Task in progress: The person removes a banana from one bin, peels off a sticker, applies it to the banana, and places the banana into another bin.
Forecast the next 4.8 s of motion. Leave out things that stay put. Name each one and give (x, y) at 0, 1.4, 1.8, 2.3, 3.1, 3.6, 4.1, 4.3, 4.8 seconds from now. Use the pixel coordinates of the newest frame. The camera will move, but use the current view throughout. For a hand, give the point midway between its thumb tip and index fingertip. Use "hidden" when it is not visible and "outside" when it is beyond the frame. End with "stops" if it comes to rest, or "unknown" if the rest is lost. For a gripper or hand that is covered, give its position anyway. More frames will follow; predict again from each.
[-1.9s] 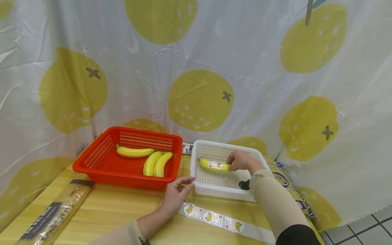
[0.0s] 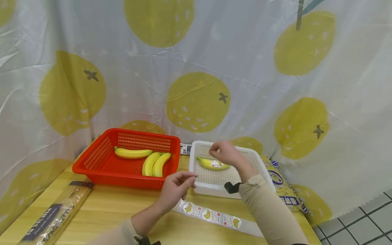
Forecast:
yellow banana: (133, 154) (135, 154) (135, 157) (134, 159) (133, 158) (133, 151) (169, 176) (182, 220) (181, 236)
white sticker backing strip: (219, 218) (219, 218) (219, 218) (219, 218) (219, 218) (219, 218) (219, 218) (219, 218) (208, 213)
left hand: (190, 178) (121, 152) (121, 157) (117, 162) (119, 161) (121, 154) (146, 181) (155, 213) (159, 231)
right hand: (205, 155) (166, 180) (166, 180) (166, 180) (165, 180) (166, 180) (177, 184) (189, 193) (198, 213)

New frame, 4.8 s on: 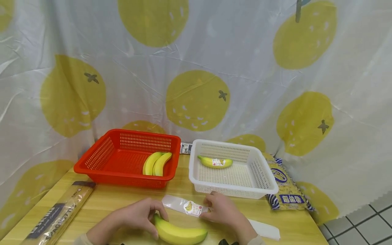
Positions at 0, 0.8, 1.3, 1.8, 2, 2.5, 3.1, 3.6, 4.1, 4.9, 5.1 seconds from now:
white sticker backing strip: (205, 212) (204, 212) (205, 215) (204, 214) (203, 212) (198, 208) (190, 210) stops
banana label sticker: (193, 208) (190, 209) (187, 211) (184, 211) (184, 209) (186, 202) (185, 206) (183, 208) (185, 209) (184, 209) (182, 203)
left hand: (157, 230) (160, 232) (170, 209) (171, 208) (170, 206) (171, 202) (180, 210) (178, 212) (178, 211) (176, 210) (175, 210)
right hand: (198, 212) (195, 213) (191, 215) (188, 212) (188, 206) (190, 204) (182, 208) (181, 210) stops

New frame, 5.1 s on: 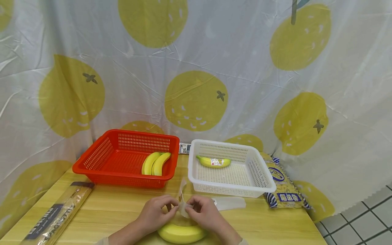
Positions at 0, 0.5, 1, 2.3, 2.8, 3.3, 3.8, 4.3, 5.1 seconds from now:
yellow banana: (182, 233) (182, 233) (182, 233) (182, 233) (182, 233) (182, 233) (182, 233) (182, 233) (181, 221)
white sticker backing strip: (189, 208) (189, 208) (189, 208) (192, 207) (194, 207) (197, 207) (197, 207) (201, 206) (214, 206)
banana label sticker: (181, 202) (180, 202) (180, 201) (181, 203) (183, 205) (186, 206) (187, 206) (187, 213) (185, 207)
right hand: (181, 211) (180, 209) (180, 208) (184, 207) (186, 207) (189, 202) (186, 202) (184, 210) (185, 206)

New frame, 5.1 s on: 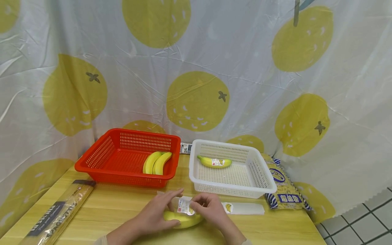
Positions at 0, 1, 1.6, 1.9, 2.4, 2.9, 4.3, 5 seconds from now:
yellow banana: (182, 220) (180, 217) (181, 217) (181, 217) (181, 216) (181, 218) (180, 221) (193, 233)
banana label sticker: (186, 206) (183, 216) (182, 215) (182, 216) (182, 216) (182, 218) (185, 220) (201, 233)
left hand: (178, 208) (173, 217) (175, 219) (176, 219) (177, 220) (175, 216) (174, 209) (192, 178)
right hand: (186, 205) (181, 216) (182, 217) (181, 218) (179, 219) (181, 218) (185, 223) (201, 234)

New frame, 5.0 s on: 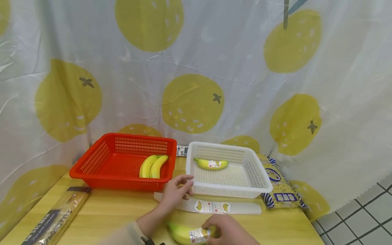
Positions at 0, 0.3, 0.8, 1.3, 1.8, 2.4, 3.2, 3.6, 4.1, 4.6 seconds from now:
yellow banana: (192, 235) (199, 240) (217, 174) (212, 163) (212, 169) stops
banana label sticker: (199, 235) (207, 240) (224, 176) (214, 160) (210, 167) stops
left hand: (189, 181) (189, 181) (189, 182) (189, 181) (189, 181) (189, 181) (189, 182) (189, 181) (191, 180) (150, 155)
right hand: (200, 237) (207, 243) (224, 184) (214, 163) (212, 170) (213, 173) (213, 174) (214, 171) (204, 162) (171, 173)

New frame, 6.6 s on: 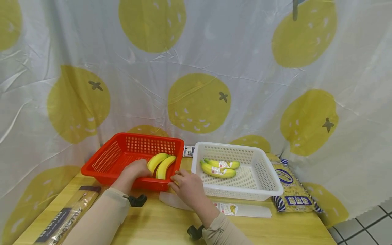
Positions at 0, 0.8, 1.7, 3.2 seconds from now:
yellow banana: (154, 161) (154, 156) (162, 148) (186, 228)
left hand: (145, 176) (144, 165) (140, 160) (163, 231)
right hand: (165, 182) (165, 182) (181, 195) (207, 208)

